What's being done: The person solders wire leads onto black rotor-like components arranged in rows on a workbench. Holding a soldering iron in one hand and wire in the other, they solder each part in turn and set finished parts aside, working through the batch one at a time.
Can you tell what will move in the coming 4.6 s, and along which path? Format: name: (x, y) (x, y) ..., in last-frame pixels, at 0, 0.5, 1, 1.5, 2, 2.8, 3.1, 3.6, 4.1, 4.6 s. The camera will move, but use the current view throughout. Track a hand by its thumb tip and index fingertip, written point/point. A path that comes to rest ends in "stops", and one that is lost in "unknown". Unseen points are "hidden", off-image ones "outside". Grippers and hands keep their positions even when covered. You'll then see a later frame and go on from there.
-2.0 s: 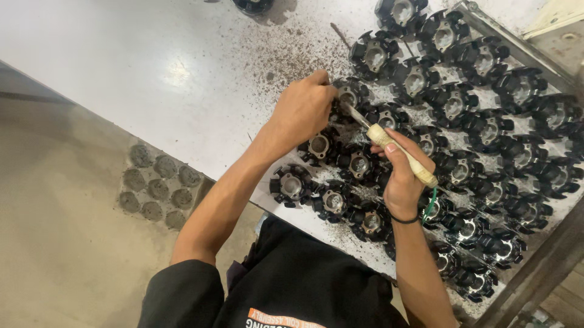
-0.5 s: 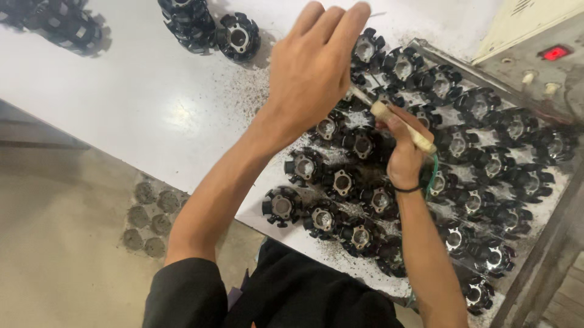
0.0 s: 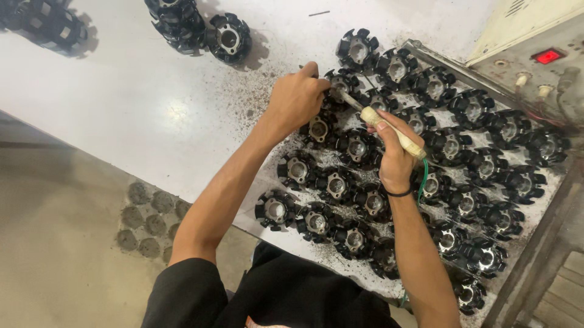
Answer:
soldering iron with cream handle: (381, 124) (378, 123) (382, 120) (400, 117) (395, 82) (393, 81) (397, 80) (395, 81) (449, 83) (425, 101)
thin dark piece of wire: (326, 85) (331, 72) (326, 77) (326, 72) hidden hidden hidden (347, 32) hidden hidden
left hand: (318, 92)/(327, 87) (318, 85)/(322, 86) (319, 87)/(328, 84) (324, 83)/(323, 84) (335, 40)/(353, 34) (338, 41)/(346, 43) (338, 41)/(343, 45) (340, 40)/(347, 43) (355, 39)/(357, 39) (373, 58)/(385, 54)
right hand: (382, 124)/(379, 112) (380, 122)/(376, 111) (382, 121)/(379, 109) (405, 117)/(403, 103) (394, 80)/(393, 68) (395, 79)/(390, 70) (399, 79)/(394, 69) (396, 78)/(394, 66) (449, 84)/(447, 70) (430, 98)/(429, 85)

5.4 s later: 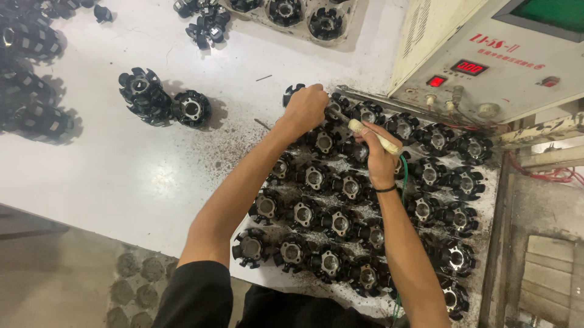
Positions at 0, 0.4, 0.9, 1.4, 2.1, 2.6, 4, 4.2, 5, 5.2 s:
soldering iron with cream handle: (364, 131) (367, 130) (366, 131) (398, 131) (360, 167) (358, 171) (358, 208) stops
left hand: (319, 105)/(322, 106) (322, 104)/(324, 105) (322, 104)/(327, 104) (318, 113)/(316, 111) (309, 138)/(313, 139) (310, 139)/(317, 138) (301, 179)/(304, 175) stops
right hand: (366, 130)/(363, 121) (367, 130)/(365, 121) (367, 129)/(365, 120) (399, 133)/(396, 123) (360, 168)/(358, 157) (358, 170)/(356, 161) (359, 210)/(356, 197) stops

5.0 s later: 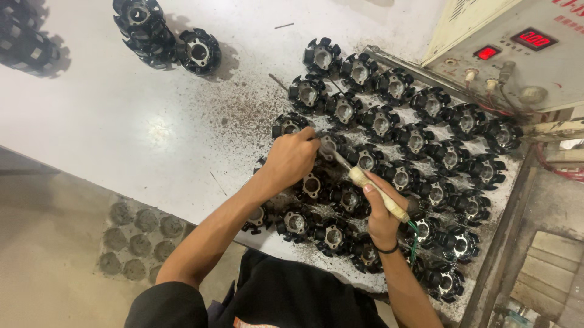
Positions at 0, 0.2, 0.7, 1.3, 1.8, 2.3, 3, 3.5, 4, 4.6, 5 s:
soldering iron with cream handle: (367, 185) (365, 185) (371, 224) (351, 226) (346, 229) (348, 228) (355, 265) (342, 266) (345, 259) stops
thin dark piece of wire: (318, 135) (318, 133) (289, 152) (303, 178) (298, 178) (299, 179) (280, 211) (282, 226) (281, 226) (281, 225) (299, 228)
left hand: (312, 151)/(312, 149) (311, 150)/(314, 146) (291, 170)/(295, 160) (298, 195)/(299, 187) (296, 195)/(301, 185) (292, 196)/(298, 187) (274, 226)/(285, 214) (284, 241)/(285, 233) (280, 241)/(285, 230) (281, 241)/(284, 230) (286, 235)/(287, 226)
right hand: (367, 186)/(367, 173) (367, 186)/(366, 173) (375, 224)/(374, 211) (354, 229)/(350, 213) (347, 233)/(347, 216) (351, 230)/(352, 214) (353, 266)/(353, 250) (339, 268)/(339, 252) (344, 260)/(340, 246) (344, 263)/(341, 247) (348, 264)/(345, 250)

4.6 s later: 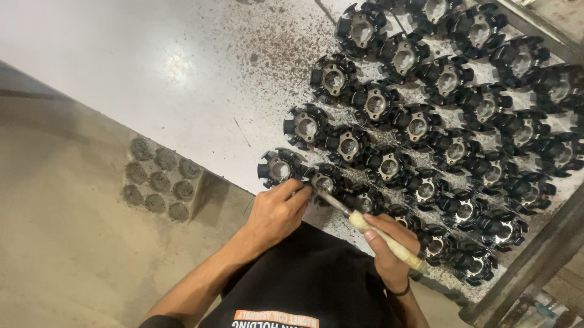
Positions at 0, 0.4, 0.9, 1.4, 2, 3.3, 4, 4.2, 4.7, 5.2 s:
soldering iron with cream handle: (370, 229) (371, 231) (390, 261) (388, 263) (387, 264) (405, 231) (410, 226) (407, 229) (405, 228) (439, 184)
thin dark piece of wire: (306, 184) (325, 190) (351, 197) (346, 201) (343, 200) (367, 161) (372, 159) (371, 159) (374, 155) (383, 139)
left hand: (304, 200)/(309, 190) (310, 195)/(313, 186) (346, 213)/(357, 202) (337, 219)/(343, 209) (337, 215)/(347, 205) (359, 173)/(369, 167) (362, 171)/(374, 164) (361, 174)/(371, 167) (364, 171)/(372, 165) (427, 122)/(454, 107)
right hand: (368, 231)/(368, 215) (373, 233)/(371, 218) (397, 269)/(397, 253) (393, 268)/(392, 253) (388, 270)/(391, 256) (408, 235)/(412, 226) (415, 234)/(419, 224) (409, 235)/(414, 225) (406, 232)/(409, 224) (446, 182)/(444, 173)

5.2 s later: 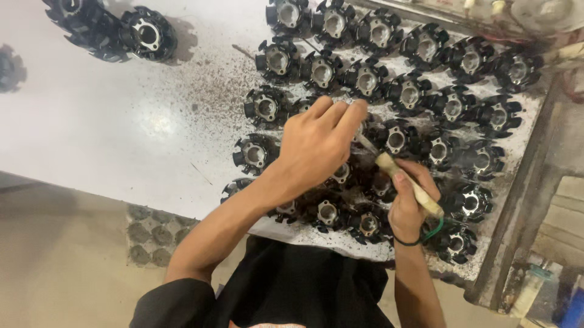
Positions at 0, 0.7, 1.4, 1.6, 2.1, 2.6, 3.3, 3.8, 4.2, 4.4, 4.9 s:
soldering iron with cream handle: (396, 173) (390, 172) (390, 170) (390, 169) (437, 148) (403, 118) (400, 119) (398, 119) (398, 120) (397, 119) (421, 62)
thin dark piece of wire: (332, 146) (338, 122) (341, 119) (341, 118) (341, 91) (342, 63) (351, 64) (354, 62) (352, 60) (355, 59) hidden
left hand: (345, 125)/(359, 107) (333, 139)/(337, 132) (334, 137)/(338, 131) (335, 132)/(339, 127) (338, 133)/(348, 122) (337, 77)/(349, 71) (342, 83)/(344, 83) (342, 81)/(346, 78) (342, 81)/(346, 76) (341, 83)/(346, 73) outside
right hand: (400, 170)/(397, 162) (391, 173)/(391, 163) (391, 173)/(392, 162) (393, 172)/(393, 161) (438, 148)/(437, 137) (403, 118)/(403, 107) (400, 119)/(400, 109) (401, 120)/(401, 111) (398, 121)/(399, 110) (397, 123)/(399, 110) (422, 59)/(420, 50)

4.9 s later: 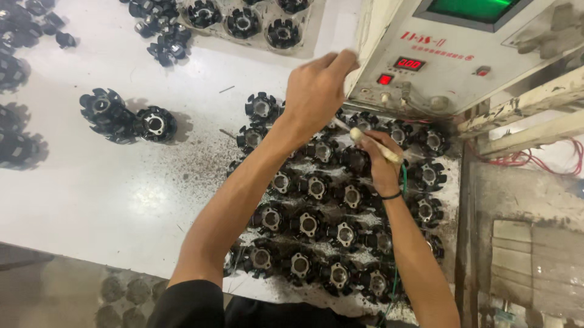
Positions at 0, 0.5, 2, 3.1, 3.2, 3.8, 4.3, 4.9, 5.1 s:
soldering iron with cream handle: (365, 140) (359, 144) (361, 141) (396, 151) (393, 152) (392, 155) (392, 153) (394, 152) (412, 171)
left hand: (338, 76)/(348, 66) (312, 119)/(318, 116) (312, 120)/(318, 118) (377, 79)/(389, 67) (346, 120)/(359, 115) (347, 125)/(352, 123) (347, 125)/(349, 125) (346, 126)/(348, 123) (345, 134)/(346, 130)
right hand: (364, 138)/(362, 132) (358, 144)/(356, 136) (361, 142)/(359, 134) (398, 152)/(395, 146) (394, 152)/(392, 145) (393, 153)/(389, 146) (393, 154)/(391, 147) (396, 151)/(394, 143) (410, 172)/(410, 161)

